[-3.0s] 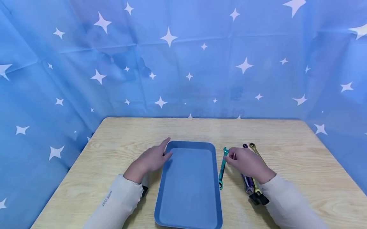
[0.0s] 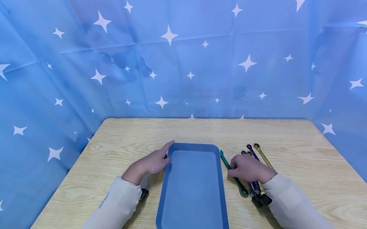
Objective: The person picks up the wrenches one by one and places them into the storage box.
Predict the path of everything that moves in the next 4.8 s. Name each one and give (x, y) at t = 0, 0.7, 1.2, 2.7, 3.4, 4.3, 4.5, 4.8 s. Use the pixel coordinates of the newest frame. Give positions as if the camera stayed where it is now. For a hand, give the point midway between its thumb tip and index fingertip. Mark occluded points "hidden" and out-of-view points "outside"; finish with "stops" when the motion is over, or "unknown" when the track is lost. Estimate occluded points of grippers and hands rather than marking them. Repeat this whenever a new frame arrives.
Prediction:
green ratchet wrench: (233, 174) (234, 172) (235, 170) (228, 158) (223, 157) (215, 160) (212, 163) (205, 167)
right hand: (239, 173) (239, 171) (240, 170) (235, 161) (229, 160) (218, 164) (216, 166) (207, 165)

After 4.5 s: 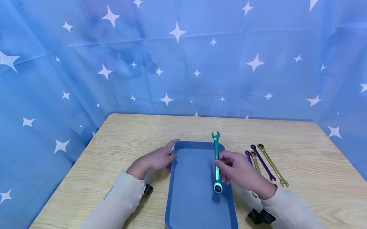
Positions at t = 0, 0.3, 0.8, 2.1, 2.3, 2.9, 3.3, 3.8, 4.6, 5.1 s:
green ratchet wrench: (217, 162) (210, 165) (204, 166) (186, 180) (185, 178) (184, 180) (181, 181) (179, 183) stops
right hand: (221, 165) (211, 164) (207, 166) (190, 180) (190, 179) (188, 180) (186, 182) (183, 184) (184, 185) (185, 187)

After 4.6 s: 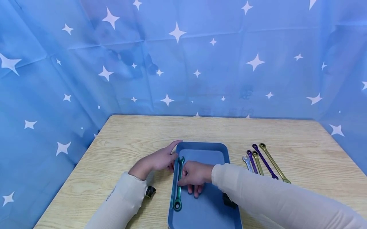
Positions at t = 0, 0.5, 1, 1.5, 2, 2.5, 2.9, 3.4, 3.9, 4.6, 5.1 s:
silver open-end wrench: (249, 167) (249, 167) (249, 167) (249, 167) (249, 167) (249, 167) (249, 167) (249, 167) (253, 178) stops
right hand: (185, 186) (187, 188) (188, 178) (198, 167) (216, 160) (239, 155) (250, 160) (255, 168) (256, 173) (255, 175) (255, 176)

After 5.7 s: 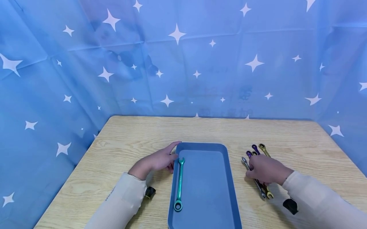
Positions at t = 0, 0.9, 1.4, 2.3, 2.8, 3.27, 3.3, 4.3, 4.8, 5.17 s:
silver open-end wrench: (253, 177) (255, 175) (253, 170) (242, 162) (232, 162) (221, 164) (220, 164) (198, 174) (193, 178) (192, 183)
right hand: (257, 176) (257, 175) (256, 170) (246, 160) (236, 160) (224, 163) (223, 163) (203, 174) (199, 179) (196, 181)

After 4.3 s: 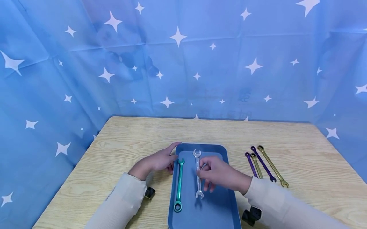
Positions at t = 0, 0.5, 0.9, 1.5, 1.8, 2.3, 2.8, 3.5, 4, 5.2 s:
silver open-end wrench: (198, 174) (194, 178) (193, 184) (191, 185) (191, 184) (190, 184) stops
right hand: (203, 175) (200, 179) (196, 182) (194, 182) (193, 182) (194, 183) (193, 184) (193, 182) (194, 182) (219, 165)

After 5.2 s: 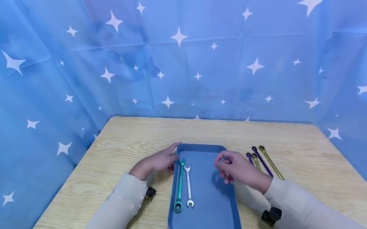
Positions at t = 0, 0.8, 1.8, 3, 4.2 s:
purple ratchet wrench: (252, 162) (252, 162) (252, 162) (256, 176) (258, 175)
right hand: (220, 165) (241, 161) (256, 167) (257, 170) (258, 169)

